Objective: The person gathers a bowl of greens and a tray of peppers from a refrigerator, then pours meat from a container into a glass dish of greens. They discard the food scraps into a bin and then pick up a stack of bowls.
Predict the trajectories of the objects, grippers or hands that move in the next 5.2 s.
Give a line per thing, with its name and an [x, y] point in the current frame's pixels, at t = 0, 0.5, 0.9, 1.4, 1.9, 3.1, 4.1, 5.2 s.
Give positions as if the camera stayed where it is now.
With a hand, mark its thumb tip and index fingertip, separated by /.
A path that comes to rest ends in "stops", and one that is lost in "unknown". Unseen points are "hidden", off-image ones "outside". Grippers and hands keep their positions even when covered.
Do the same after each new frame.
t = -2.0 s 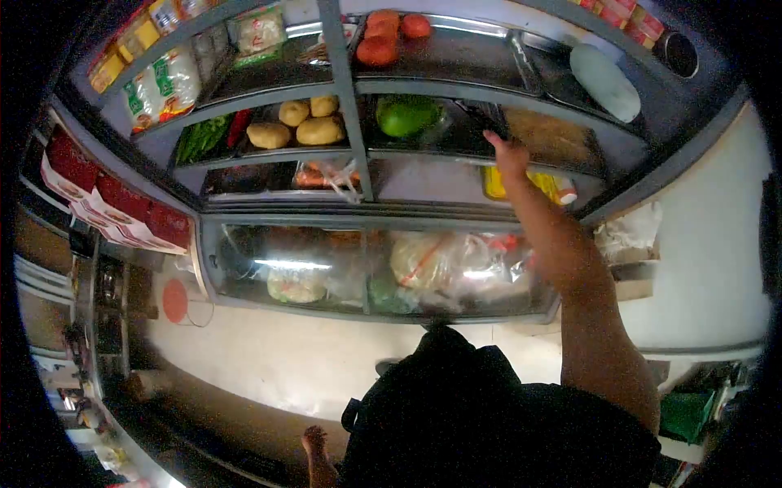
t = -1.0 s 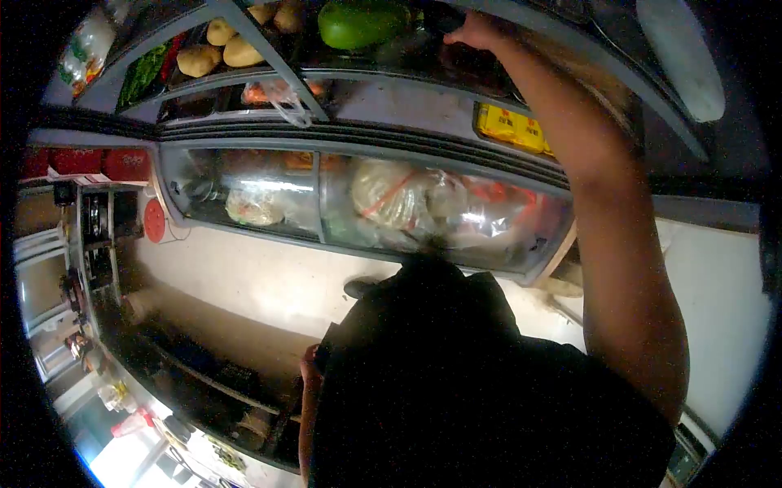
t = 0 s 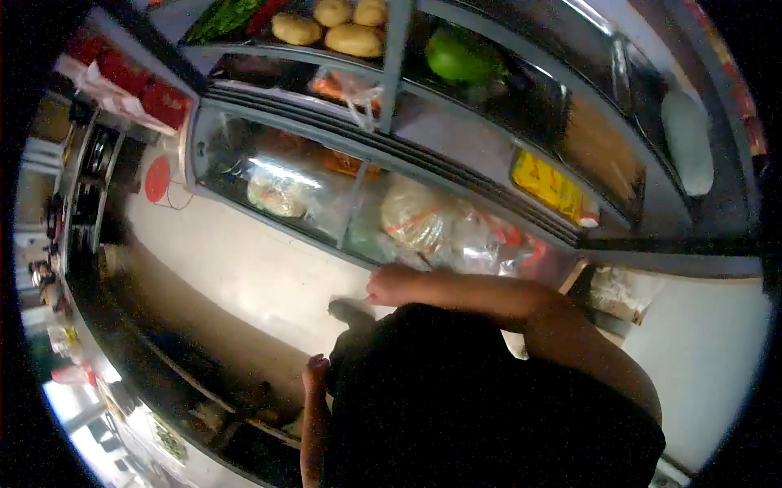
metal pot with sauce: hidden [122, 397] [122, 397] [122, 397] [122, 397] [122, 397] [118, 392] [154, 246]
metal ladle with yellow-tipped handle: hidden hidden hidden hidden [123, 404] [123, 404] [119, 396] [147, 260]
left hand: [325, 361]/[324, 356] [300, 410]/[302, 408] [298, 415]/[298, 413] [283, 422]/[285, 422] [270, 416]/[276, 416] [155, 428]/[155, 425] [123, 405]/[126, 401] [142, 272]/[144, 271]
right hand: [376, 302]/[384, 296] [376, 312]/[384, 307] [301, 329]/[307, 327] [257, 296]/[261, 290] [202, 302]/[204, 296] [186, 326]/[189, 320] [192, 347]/[197, 347] [203, 226]/[208, 226]

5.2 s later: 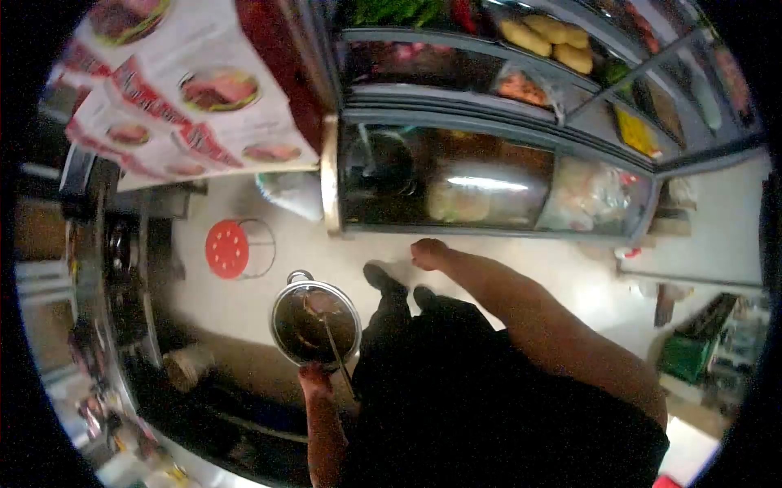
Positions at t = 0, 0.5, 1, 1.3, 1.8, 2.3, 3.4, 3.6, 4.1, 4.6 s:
metal pot with sauce: [315, 323] [305, 283] [318, 295] [330, 281] [357, 237] [392, 177] [400, 128] [400, 126] [398, 122] [393, 126]
metal ladle with yellow-tipped handle: [334, 344] [320, 313] [333, 320] [346, 309] [366, 274] [394, 222] hidden hidden [415, 145] [414, 144]
sliding glass freezer lid: [446, 178] [446, 178] [446, 180] [443, 180] [482, 179] [511, 179] [510, 185] stops
left hand: [321, 364]/[318, 362] [290, 310]/[292, 307] [299, 331]/[304, 333] [322, 317]/[324, 317] [343, 269]/[343, 270] [367, 204]/[370, 202] [389, 141]/[387, 138] [390, 137]/[386, 134] [395, 127]/[395, 129] [397, 130]/[395, 127]
right hand: [417, 262]/[421, 259] [383, 231]/[384, 227] [364, 176]/[356, 175] [358, 180]/[349, 176] [415, 187]/[411, 180] [468, 191]/[467, 185] [464, 197]/[460, 185] [440, 174]/[440, 169] [418, 156]/[418, 159] [427, 152]/[424, 155]

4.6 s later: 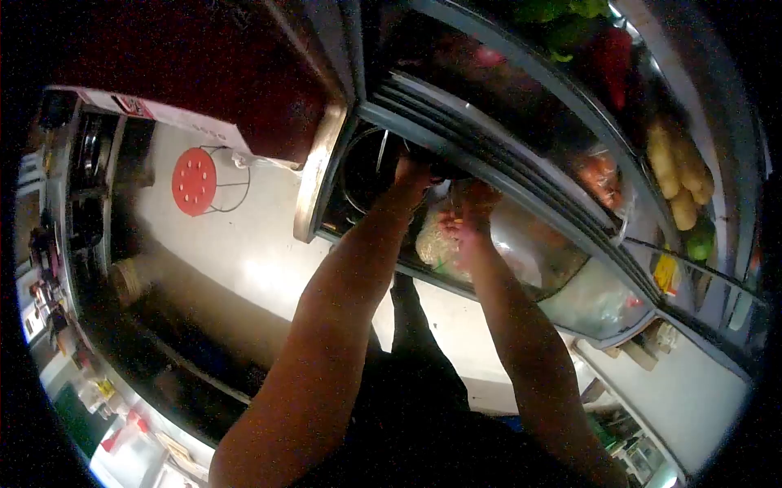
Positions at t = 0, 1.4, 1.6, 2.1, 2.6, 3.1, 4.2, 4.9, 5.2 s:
metal pot with sauce: [430, 163] [389, 151] [386, 149] [387, 153] [387, 153] hidden hidden hidden hidden
metal ladle with yellow-tipped handle: [445, 193] [442, 157] [438, 153] [425, 159] [425, 159] [425, 159] hidden hidden hidden
sliding glass freezer lid: [533, 254] [533, 254] [533, 254] [533, 254] [523, 265] [512, 254] [429, 233] stops
left hand: [433, 155]/[432, 147] [392, 230]/[389, 220] [392, 234]/[392, 218] [387, 231]/[389, 220] [376, 223]/[363, 205] [361, 225]/[355, 216] [278, 339]/[280, 335] [271, 378]/[269, 372] [350, 407]/[353, 406]
right hand: [456, 208]/[451, 205] [465, 146]/[455, 143] [455, 128]/[445, 126] [444, 127]/[438, 127] [462, 254]/[473, 248] [466, 263]/[470, 261] [357, 274]/[359, 264] [407, 327]/[405, 312] [436, 324]/[431, 311]

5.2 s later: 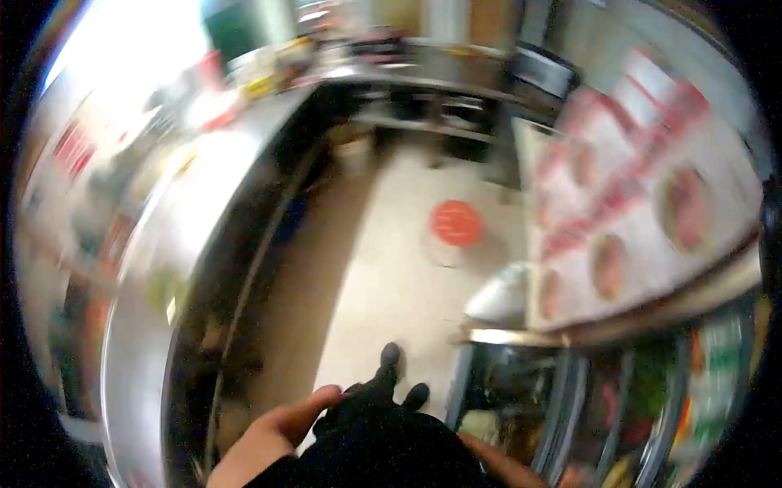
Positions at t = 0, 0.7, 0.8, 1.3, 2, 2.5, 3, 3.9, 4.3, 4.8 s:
glass dish of greens: [167, 293] [167, 293] [167, 293] [167, 293] [168, 292] [154, 318] [134, 419] outside hidden hidden
metal tongs: hidden [161, 320] [161, 320] [161, 320] [150, 285] [135, 261] [141, 247] [106, 314] stops
left hand: [347, 395]/[339, 396] [283, 476]/[282, 474] [269, 484]/[270, 484] outside [164, 314]/[167, 319] [151, 342]/[154, 342] [145, 442]/[147, 442] outside unknown
right hand: [452, 437]/[453, 432] [354, 422]/[355, 419] [326, 419]/[330, 414] [168, 334]/[171, 317] [164, 296]/[163, 280] [153, 271]/[156, 258] [152, 245]/[151, 238] [162, 487]/outside [162, 484]/[165, 485] [150, 477]/[153, 478]

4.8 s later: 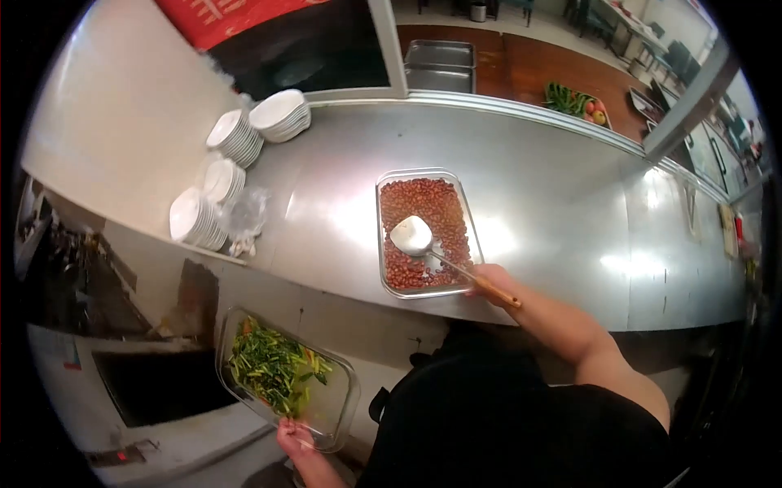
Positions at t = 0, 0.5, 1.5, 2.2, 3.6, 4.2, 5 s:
glass dish of greens: [286, 376] [274, 385] [265, 364] [237, 405] [178, 403] [138, 376] [115, 354]
glass dish of peanuts with spatula: [428, 233] [390, 234] [386, 171] [273, 279] hidden hidden hidden
left hand: [290, 427]/[286, 426] [279, 422]/[276, 421] [267, 401]/[264, 394] [248, 432]/[243, 429] [190, 421]/[189, 422] [146, 391]/[146, 392] [119, 365]/[120, 366]
right hand: [473, 276]/[470, 281] [439, 262]/[439, 266] [427, 181]/[422, 177] [296, 362]/[298, 359] [172, 350]/[175, 350] [128, 323]/[130, 322] [107, 315]/[108, 315]

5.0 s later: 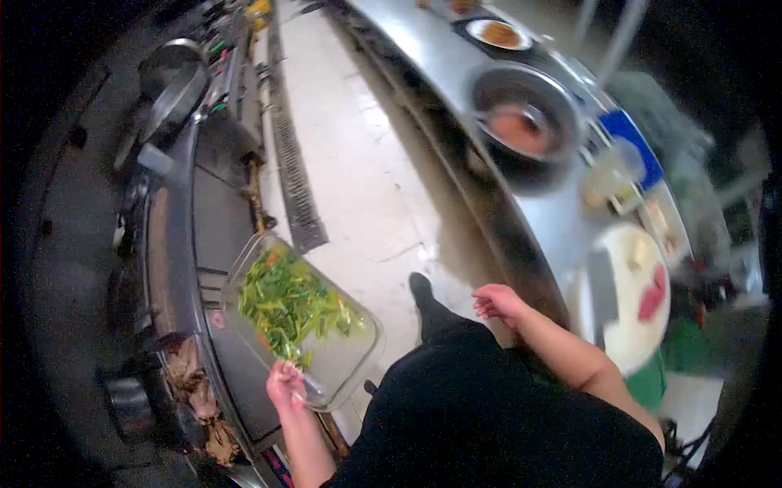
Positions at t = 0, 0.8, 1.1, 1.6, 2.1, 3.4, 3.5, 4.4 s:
glass dish of greens: [302, 320] [263, 75] [279, 44] [294, 20] outside outside outside outside
white plastic container of meat scraps: [666, 226] [666, 226] [666, 226] [666, 226] [666, 226] [666, 226] [666, 226] [423, 37]
left hand: [286, 374]/[281, 372] [243, 86]/[243, 85] [261, 51]/[261, 50] [274, 20]/[276, 19] outside outside outside outside
right hand: [478, 293]/[477, 298] [369, 69]/[368, 74] [353, 41]/[353, 44] [304, 29]/[303, 34] [273, 16]/[274, 20] [353, 21]/[352, 26] [385, 48]/[383, 59] [407, 31]/[412, 34]

